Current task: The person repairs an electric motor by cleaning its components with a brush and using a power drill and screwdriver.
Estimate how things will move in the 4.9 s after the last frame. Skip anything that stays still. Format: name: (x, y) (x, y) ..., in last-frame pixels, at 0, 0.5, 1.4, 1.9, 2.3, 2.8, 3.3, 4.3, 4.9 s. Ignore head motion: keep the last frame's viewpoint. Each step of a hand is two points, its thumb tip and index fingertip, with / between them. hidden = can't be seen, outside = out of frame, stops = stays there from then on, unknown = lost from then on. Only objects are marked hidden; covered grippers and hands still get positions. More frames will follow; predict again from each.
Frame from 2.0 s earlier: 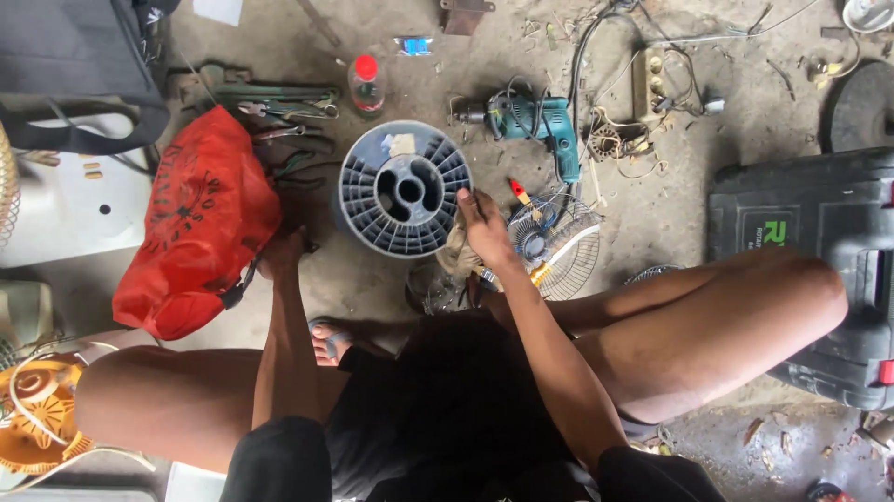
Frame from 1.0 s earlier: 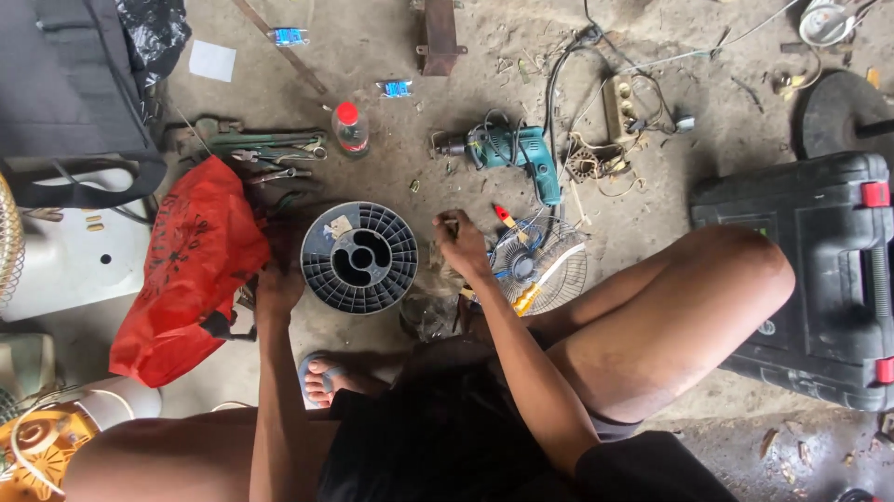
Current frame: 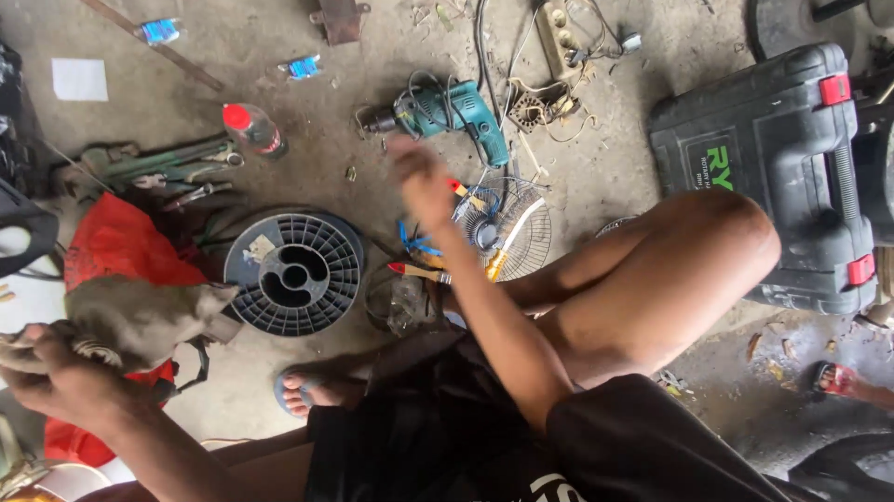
dirty beige rag: (143, 318) (173, 299) (178, 318) stops
teal corded power drill: (446, 112) (426, 114) (366, 236) (301, 305) (323, 332) (308, 342) (304, 330) (328, 359) (317, 353)
left hand: (37, 333)/(31, 324) (80, 337)/(23, 345) (281, 354)/(230, 311) (210, 407)/(219, 357) (201, 432)/(171, 411) (188, 393)/(123, 377) (232, 390)/(222, 386) (278, 401)/(273, 384) (197, 391)/(251, 391)
right hand: (419, 157)/(401, 148) (453, 138)/(483, 142) (501, 263)/(432, 199) (447, 376)/(410, 289) (401, 320)/(401, 254) (328, 366)/(368, 303) (345, 326)/(349, 318) (368, 415)/(356, 358) (330, 414)/(316, 345)

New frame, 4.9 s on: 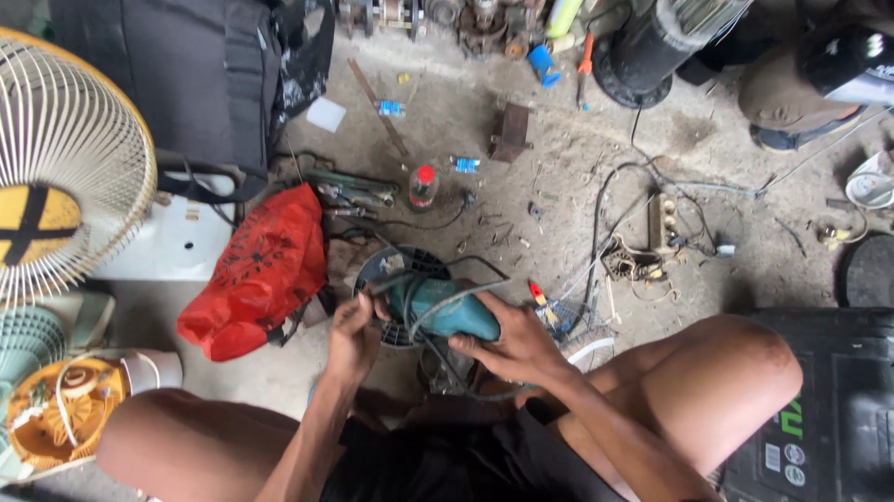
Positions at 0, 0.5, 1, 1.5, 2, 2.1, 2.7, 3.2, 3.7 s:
teal corded power drill: (446, 310) (430, 306) (448, 295) (459, 286) (461, 299) (462, 298) (435, 320) (410, 350) (419, 349)
left hand: (360, 293)/(382, 318) (338, 261)/(344, 289) (348, 268)/(333, 290) (397, 301)/(398, 294) (355, 287)/(349, 281) (363, 297)/(344, 266) (264, 301)/(323, 259) (259, 294)/(302, 288) (274, 292)/(279, 328)
right hand: (447, 344)/(457, 298) (459, 337)/(455, 300) (499, 301)/(502, 301) (550, 276)/(500, 320) (540, 290)/(501, 317) (545, 286)/(497, 318) (488, 372)/(466, 315) (466, 398)/(439, 350) (466, 380)/(440, 381)

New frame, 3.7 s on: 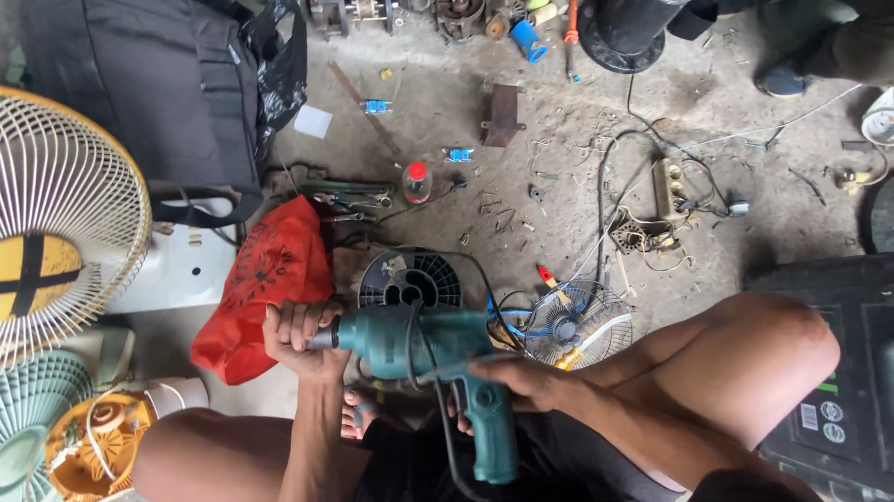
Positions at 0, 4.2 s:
teal corded power drill: (422, 346) (444, 370)
left hand: (270, 306)/(280, 342) (401, 339)/(417, 303)
right hand: (473, 372)/(448, 375) (473, 414)/(481, 407)

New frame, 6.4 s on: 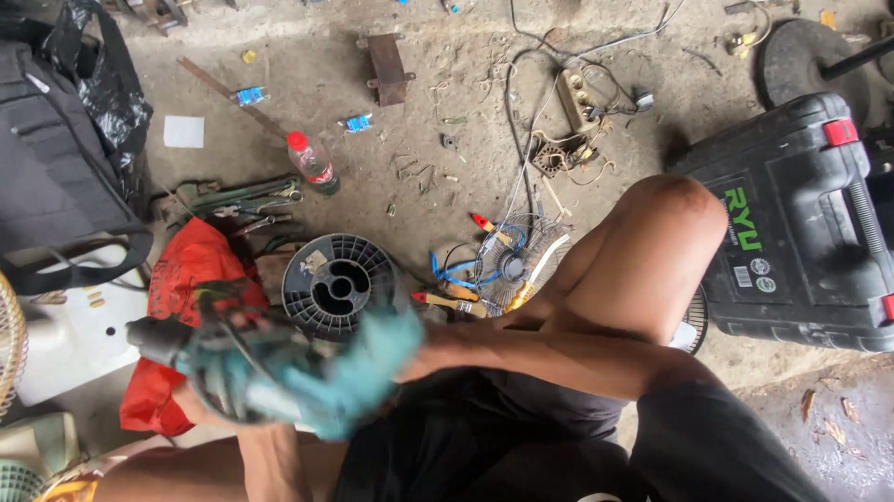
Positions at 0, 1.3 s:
teal corded power drill: (272, 374) (308, 380)
left hand: (214, 354)/(224, 323) (263, 361)/(264, 348)
right hand: (377, 367)/(358, 343) (356, 421)/(328, 338)

